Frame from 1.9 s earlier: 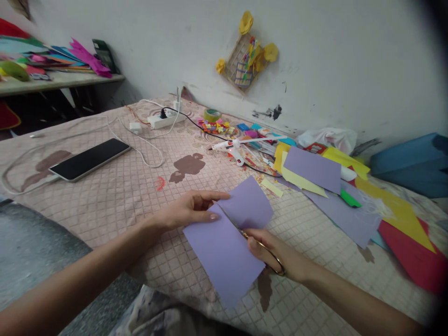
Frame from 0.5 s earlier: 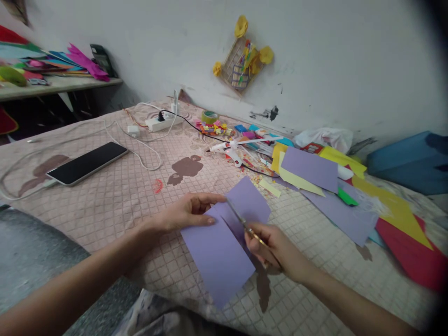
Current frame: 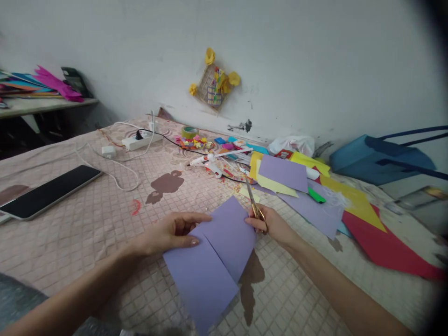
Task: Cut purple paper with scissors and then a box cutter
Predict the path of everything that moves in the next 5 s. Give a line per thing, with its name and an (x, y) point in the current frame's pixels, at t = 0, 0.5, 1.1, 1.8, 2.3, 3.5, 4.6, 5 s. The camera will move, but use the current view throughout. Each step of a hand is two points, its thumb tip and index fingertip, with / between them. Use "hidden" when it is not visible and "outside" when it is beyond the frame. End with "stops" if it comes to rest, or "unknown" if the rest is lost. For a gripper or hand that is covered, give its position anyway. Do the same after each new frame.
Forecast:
small purple paper rectangle: (201, 278) (233, 237) (233, 221) (228, 228) (225, 245) (229, 218) (227, 231) (227, 231)
purple paper offcut: (232, 233) (296, 175) (291, 178) stops
gold-handled scissors: (255, 209) (324, 173) (289, 199) (282, 203) (283, 204) (286, 200) stops
left hand: (201, 244)/(212, 221) (225, 215)/(224, 207) (221, 207)/(219, 203) (215, 213)/(215, 210) (214, 221)/(207, 224) (219, 214)/(222, 212) (222, 199)/(222, 200) (207, 212)/(208, 208)
right hand: (244, 221)/(251, 218) (306, 173)/(310, 170) (286, 201)/(289, 200) (280, 205)/(283, 206) (280, 206)/(283, 206) (284, 204)/(287, 205) (287, 200)/(287, 200) (283, 202)/(282, 202)

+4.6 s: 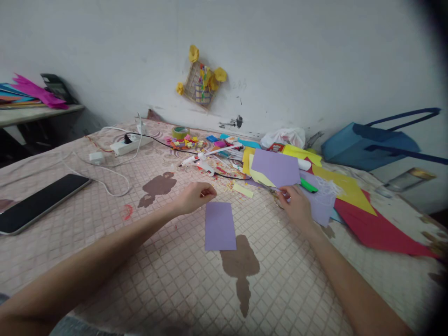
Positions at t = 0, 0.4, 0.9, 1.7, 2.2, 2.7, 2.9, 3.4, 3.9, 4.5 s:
white marker with green band: hidden hidden hidden hidden hidden (245, 164) (236, 179) (233, 190) (248, 189) (241, 172)
left hand: (214, 196)/(214, 198) (200, 211)/(201, 207) (215, 188)/(216, 186) (222, 216)/(228, 212) (224, 226)/(234, 219) (221, 207)/(226, 203) (223, 203)/(220, 198) (222, 206)/(218, 206) (219, 212)/(224, 206) (219, 215)/(228, 209)
right hand: (279, 193)/(279, 192) (275, 194)/(275, 195) (273, 195)/(271, 197) (234, 166)/(236, 161) (233, 156)/(234, 152) (250, 154)/(252, 159) (243, 171)/(245, 173) (238, 183)/(240, 184) (245, 180)/(244, 186) unknown

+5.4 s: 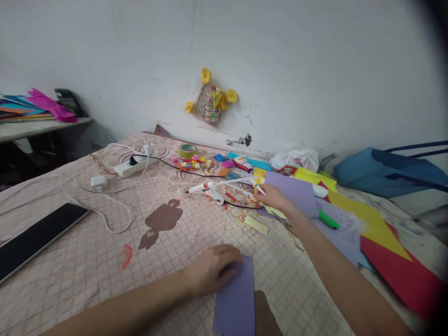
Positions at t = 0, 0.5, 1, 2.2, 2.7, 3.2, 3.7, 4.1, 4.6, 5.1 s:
white marker with green band: (260, 189) (306, 245) (282, 231) (285, 254) (277, 257) (276, 262) (278, 265) (273, 268) (272, 268) (272, 258)
translucent hot glue stick: (239, 181) (282, 211) (260, 198) (216, 232) (192, 257) (202, 254) (213, 252) stops
left hand: (235, 273)/(246, 267) (240, 258)/(247, 251) (276, 212)/(270, 220) (226, 231)/(215, 246) (204, 255)/(185, 264) (257, 261)/(255, 262) (263, 260)/(262, 268) (266, 265)/(262, 267) (265, 265)/(258, 266) (256, 245)/(254, 244)
right hand: (251, 193)/(251, 194) (291, 236)/(284, 234) (273, 233)/(276, 237) (269, 247)/(276, 247) (274, 236)/(274, 251) (265, 251)/(267, 255) (266, 255)/(266, 258) (264, 256)/(263, 260) (262, 256)/(262, 261) (257, 256)/(258, 263)

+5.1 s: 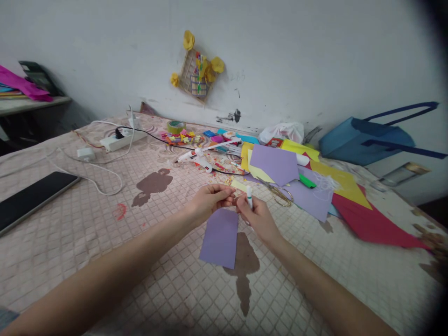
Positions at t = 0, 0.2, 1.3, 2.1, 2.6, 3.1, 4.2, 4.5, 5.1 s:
white marker with green band: (249, 201) (245, 201) (248, 194) (262, 190) (266, 204) (247, 220) (261, 205) (257, 205) (257, 204)
translucent hot glue stick: (197, 198) (197, 198) (197, 198) (197, 198) (184, 213) (204, 225) (226, 184) (221, 178) (257, 203)
left hand: (236, 191)/(235, 193) (235, 191)/(235, 191) (224, 182)/(215, 193) unknown
right hand: (236, 200)/(238, 208) (231, 205)/(235, 211) (246, 180)/(242, 190) (255, 184)/(248, 185) (250, 198)/(244, 199) (234, 212)/(228, 210) (245, 203)/(240, 208) (244, 203)/(247, 210) (252, 195)/(255, 209)

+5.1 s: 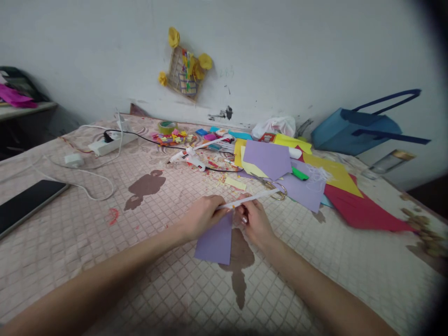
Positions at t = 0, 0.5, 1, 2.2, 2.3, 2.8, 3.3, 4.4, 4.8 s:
white marker with green band: (249, 200) (267, 193) (267, 194) (238, 267) (240, 265) (244, 260) (243, 260) (263, 228) (249, 191)
translucent hot glue stick: (249, 199) (225, 176) (214, 162) (202, 174) (202, 174) (207, 174) (210, 177) (221, 176) (221, 176)
left hand: (228, 210)/(221, 218) (214, 187)/(208, 189) (206, 178)/(209, 177) (213, 203)/(216, 203) (215, 203)/(217, 204) (216, 203)/(217, 204) (217, 203)/(219, 205) (219, 204)/(221, 201) (220, 204)/(218, 204)
right hand: (244, 191)/(247, 205) (257, 186)/(258, 195) (257, 188)/(256, 195) (224, 273)/(218, 256) (226, 266)/(221, 256) (230, 264)/(223, 253) (229, 263)/(223, 255) (249, 221)/(239, 212) (233, 194)/(235, 195)

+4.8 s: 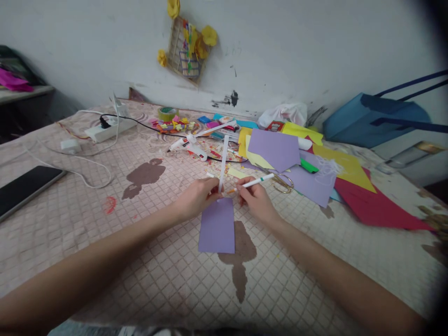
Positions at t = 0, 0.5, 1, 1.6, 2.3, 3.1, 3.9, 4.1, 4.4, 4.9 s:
white marker with green band: (253, 183) (256, 204) (240, 216) (240, 215) (248, 181) (240, 175) (235, 175) (234, 174) (232, 172) hidden
right hand: (236, 185)/(238, 187) (245, 193)/(238, 189) (229, 220)/(227, 207) (228, 220)/(227, 207) (232, 186)/(233, 187) (229, 182)/(229, 185) (224, 184)/(222, 188) stops

